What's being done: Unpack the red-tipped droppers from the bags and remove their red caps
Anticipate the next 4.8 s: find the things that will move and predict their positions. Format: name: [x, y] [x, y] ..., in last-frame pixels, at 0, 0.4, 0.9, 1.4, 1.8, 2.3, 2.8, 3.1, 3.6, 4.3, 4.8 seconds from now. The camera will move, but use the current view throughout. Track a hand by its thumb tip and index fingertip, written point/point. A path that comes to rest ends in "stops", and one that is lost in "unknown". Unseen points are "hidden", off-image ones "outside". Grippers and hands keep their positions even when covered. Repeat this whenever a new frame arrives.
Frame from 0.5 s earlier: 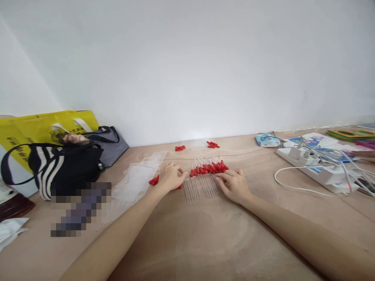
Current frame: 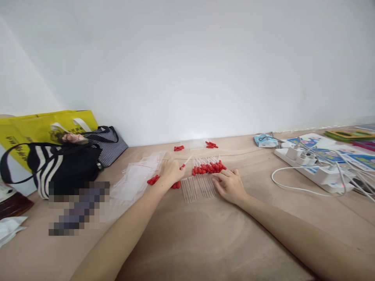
clear dropper tube: [187, 161] [195, 188] [196, 192] [197, 195] [198, 195] [209, 184] [202, 182] [198, 187] hidden hidden hidden
red dropper cap: [182, 166] [186, 189] [189, 192] [192, 196] [192, 197] [172, 182] [153, 174] [155, 179] hidden hidden hidden
left hand: [184, 168]/[182, 171] [183, 192]/[184, 191] [192, 196]/[194, 187] [190, 196]/[192, 197] [187, 195]/[192, 198] [173, 184]/[178, 185] [156, 175]/[152, 170] [159, 174]/[156, 174] [177, 188]/[179, 181] [163, 179]/[167, 177] [167, 182]/[172, 179]
right hand: [215, 180]/[212, 177] [201, 193]/[197, 183] [199, 192]/[196, 189] [203, 193]/[198, 194] [204, 194]/[200, 195] [210, 186]/[207, 186] [205, 181]/[201, 181] [197, 184]/[198, 186] [194, 192]/[196, 184] [204, 169]/[205, 169] [205, 166]/[206, 168]

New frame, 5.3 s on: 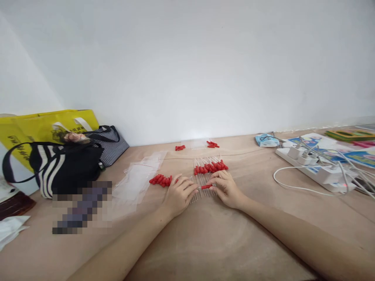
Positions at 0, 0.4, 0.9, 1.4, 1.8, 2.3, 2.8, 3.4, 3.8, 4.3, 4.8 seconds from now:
clear dropper tube: [197, 188] [197, 190] [197, 193] [192, 176] [196, 183] hidden hidden hidden hidden hidden hidden
red dropper cap: [206, 187] [203, 189] [207, 194] [221, 177] [223, 178] [225, 174] [225, 177] [225, 180] stops
clear dropper tube: hidden hidden hidden hidden hidden hidden [218, 161] [202, 174] [196, 188] [197, 191] [198, 194]
red dropper cap: hidden hidden hidden hidden hidden hidden [221, 167] [214, 176] [204, 189] [202, 192] [205, 194]
left hand: [196, 190]/[199, 187] [196, 190]/[197, 192] [188, 189]/[191, 193] [190, 178]/[192, 175] [198, 182]/[196, 176] [195, 202]/[201, 187] [187, 197]/[196, 186] [187, 188]/[192, 176] [195, 189]/[198, 188] [194, 191]/[200, 189] [192, 193]/[198, 192]
right hand: [211, 187]/[207, 186] [203, 192]/[201, 189] [211, 191]/[211, 193] [222, 178]/[219, 178] [221, 180]/[224, 179] [223, 174]/[225, 175] [220, 169]/[218, 165] [217, 180]/[213, 175] [208, 193]/[205, 189] [204, 192]/[204, 192] [209, 193]/[207, 194]

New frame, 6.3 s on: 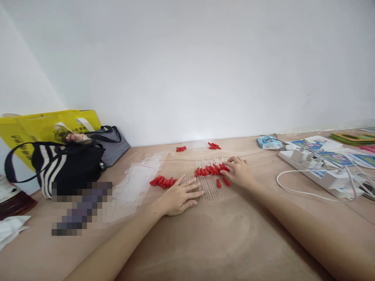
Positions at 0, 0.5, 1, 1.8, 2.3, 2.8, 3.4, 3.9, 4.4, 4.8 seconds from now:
clear dropper tube: hidden [219, 159] [196, 193] [198, 195] [197, 196] [189, 176] [190, 181] hidden hidden hidden
red dropper cap: [224, 167] [228, 159] [204, 192] [203, 195] [210, 192] [223, 178] [216, 183] stops
clear dropper tube: hidden hidden hidden hidden hidden hidden hidden [219, 159] [199, 189] [199, 191]
red dropper cap: hidden hidden hidden hidden hidden hidden hidden [228, 163] [207, 189] [205, 190]
left hand: [197, 204]/[206, 195] [191, 196]/[198, 185] [195, 194]/[200, 190] [197, 195]/[200, 196] [191, 194]/[197, 195] [187, 178]/[188, 179] [186, 181]/[188, 177] [184, 185]/[186, 183] [196, 192]/[200, 186] [198, 192]/[201, 189]
right hand: [223, 170]/[223, 166] [231, 163]/[227, 159] [211, 192]/[204, 192] [207, 196]/[206, 199] [213, 193]/[211, 195] [219, 179]/[225, 179] [226, 169]/[228, 167] [229, 166]/[228, 165] [211, 190]/[209, 189] [206, 192]/[205, 189]

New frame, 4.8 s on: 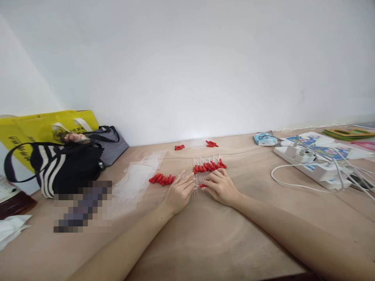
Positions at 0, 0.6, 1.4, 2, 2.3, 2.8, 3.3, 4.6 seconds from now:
clear dropper tube: [197, 187] [197, 189] [186, 177] hidden hidden hidden hidden hidden
red dropper cap: [202, 186] [203, 188] [223, 177] stops
clear dropper tube: hidden hidden hidden hidden hidden [217, 160] [196, 182] [200, 190]
red dropper cap: hidden hidden hidden hidden hidden [221, 165] [205, 182] [205, 191]
left hand: [195, 187]/[199, 185] [193, 189]/[197, 190] [185, 178]/[186, 176] [200, 200]/[204, 182] [202, 196]/[205, 182] [198, 190]/[199, 179] [194, 183]/[197, 182] [200, 189]/[203, 188]
right hand: [203, 188]/[202, 185] [207, 187]/[206, 190] [223, 172]/[228, 175] [219, 169]/[220, 165] [218, 168]/[217, 166] [224, 164]/[219, 162] [211, 182]/[204, 180] [208, 191]/[208, 192]

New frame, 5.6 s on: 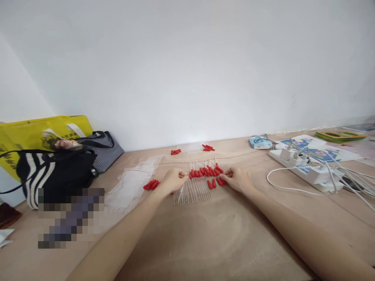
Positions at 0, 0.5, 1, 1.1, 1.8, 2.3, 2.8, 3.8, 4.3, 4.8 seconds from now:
clear dropper tube: hidden hidden [208, 164] [209, 163] [195, 192] [194, 198] [195, 201] [180, 185] [189, 178] [190, 189]
red dropper cap: hidden hidden [213, 166] [214, 164] [205, 191] [200, 197] [201, 201] [224, 171] [227, 177] [226, 180]
left hand: [186, 178]/[186, 179] [187, 180]/[188, 179] [189, 203]/[188, 191] [191, 207]/[188, 189] [188, 197]/[191, 190] [192, 198]/[194, 199] [191, 201]/[193, 203] [174, 187]/[178, 189] [187, 183]/[187, 188] [187, 186]/[189, 181]
right hand: [222, 174]/[225, 177] [221, 170]/[222, 174] [209, 166]/[212, 172] [210, 164]/[213, 172] [208, 192]/[209, 193] [201, 199]/[200, 197] [203, 204]/[204, 204] [224, 172]/[224, 172] [227, 172]/[230, 176] [225, 174]/[225, 176]

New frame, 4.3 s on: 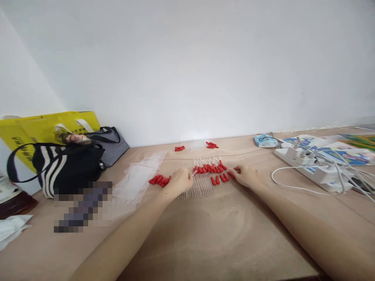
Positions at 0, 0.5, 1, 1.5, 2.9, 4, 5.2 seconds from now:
clear dropper tube: [193, 174] [194, 184] hidden hidden hidden hidden hidden
clear dropper tube: hidden hidden hidden [205, 165] [199, 196] [190, 175] hidden
red dropper cap: hidden hidden [215, 167] [217, 168] [204, 196] [230, 172] [230, 178]
left hand: [190, 178]/[191, 184] [191, 181]/[192, 176] [191, 198]/[194, 187] [189, 192]/[192, 181] [198, 194]/[203, 195] [187, 175]/[192, 175] [186, 190]/[186, 188]
right hand: [230, 169]/[233, 173] [228, 171]/[229, 173] [209, 168]/[213, 169] [216, 170]/[214, 170] [210, 196]/[209, 199] [229, 169]/[230, 169] [221, 160]/[226, 166]

